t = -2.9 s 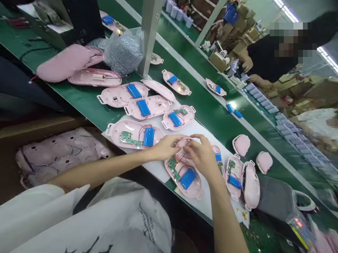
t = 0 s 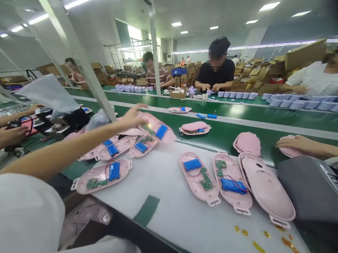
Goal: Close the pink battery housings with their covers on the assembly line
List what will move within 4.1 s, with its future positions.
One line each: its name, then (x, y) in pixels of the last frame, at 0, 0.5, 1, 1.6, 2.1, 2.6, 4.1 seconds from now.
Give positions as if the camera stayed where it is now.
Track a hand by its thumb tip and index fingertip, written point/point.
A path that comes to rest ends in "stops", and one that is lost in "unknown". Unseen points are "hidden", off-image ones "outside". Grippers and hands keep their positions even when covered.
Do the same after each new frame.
pink housing base with battery: (156, 145) (158, 180) (154, 184) stops
pink housing cover: hidden outside (165, 161) (168, 164) (160, 163) (152, 165) (155, 161)

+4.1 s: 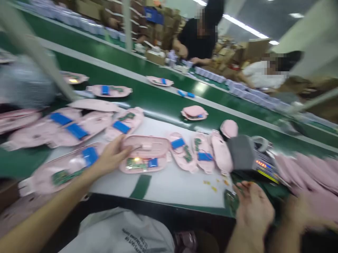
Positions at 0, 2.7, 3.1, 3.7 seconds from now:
pink housing cover: (146, 147) (180, 111) stops
pink housing base with battery: (109, 91) (120, 69) (147, 179) (132, 190)
pink housing cover: hidden hidden (172, 188) (162, 157)
left hand: (134, 146)/(128, 147) (120, 60)/(118, 50) (139, 166)/(136, 159) (121, 176)/(124, 179)

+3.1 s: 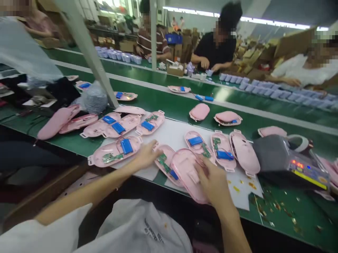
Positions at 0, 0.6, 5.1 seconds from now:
pink housing cover: (190, 174) (181, 147) hidden
left hand: (162, 153)/(160, 148) (150, 155)/(151, 159) unknown
right hand: (199, 168)/(196, 162) (183, 146)/(192, 144) (277, 186)/(276, 196)

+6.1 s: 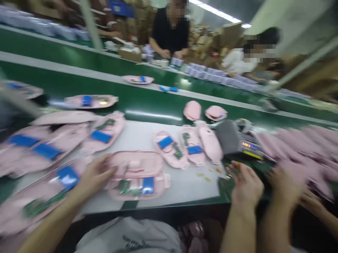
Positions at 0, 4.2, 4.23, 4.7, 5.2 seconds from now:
pink housing cover: (136, 164) (181, 108) stops
pink housing base with battery: (91, 102) (140, 165) (139, 165) (135, 178) (135, 178)
pink housing cover: hidden (216, 236) (216, 236) (128, 167) (120, 163)
left hand: (118, 172)/(121, 163) (121, 161)/(125, 160) (121, 162)/(124, 160) (110, 170)/(115, 166) (113, 167)/(114, 156)

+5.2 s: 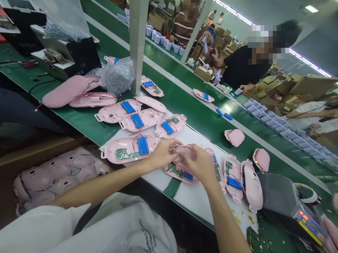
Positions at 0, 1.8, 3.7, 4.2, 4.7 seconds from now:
pink housing base with battery: (181, 173) (181, 173) (221, 133) (228, 137) (228, 137)
pink housing cover: (185, 155) (195, 160) (224, 129) (230, 133) (230, 133)
pink housing base with battery: (215, 167) (215, 167) (215, 167) (213, 169) (180, 175)
left hand: (180, 155)/(183, 148) (183, 154)/(180, 154) (222, 135)/(215, 127) (220, 165)/(214, 159) (180, 159)/(181, 146)
right hand: (185, 153)/(186, 151) (280, 203)/(271, 201) unknown

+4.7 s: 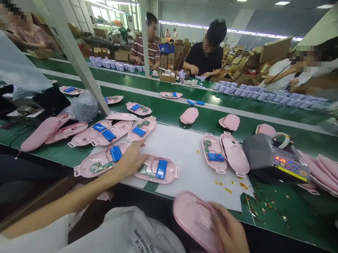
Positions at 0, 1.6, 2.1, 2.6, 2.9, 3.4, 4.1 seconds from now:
pink housing cover: (196, 221) (150, 152) (154, 150) (159, 148) (150, 147) stops
right hand: (211, 209)/(208, 203) (149, 149)/(153, 150) (252, 162)/(241, 164) (283, 170)/(278, 176) (152, 143)/(153, 146) (148, 146)/(150, 148) (149, 146)/(154, 145)

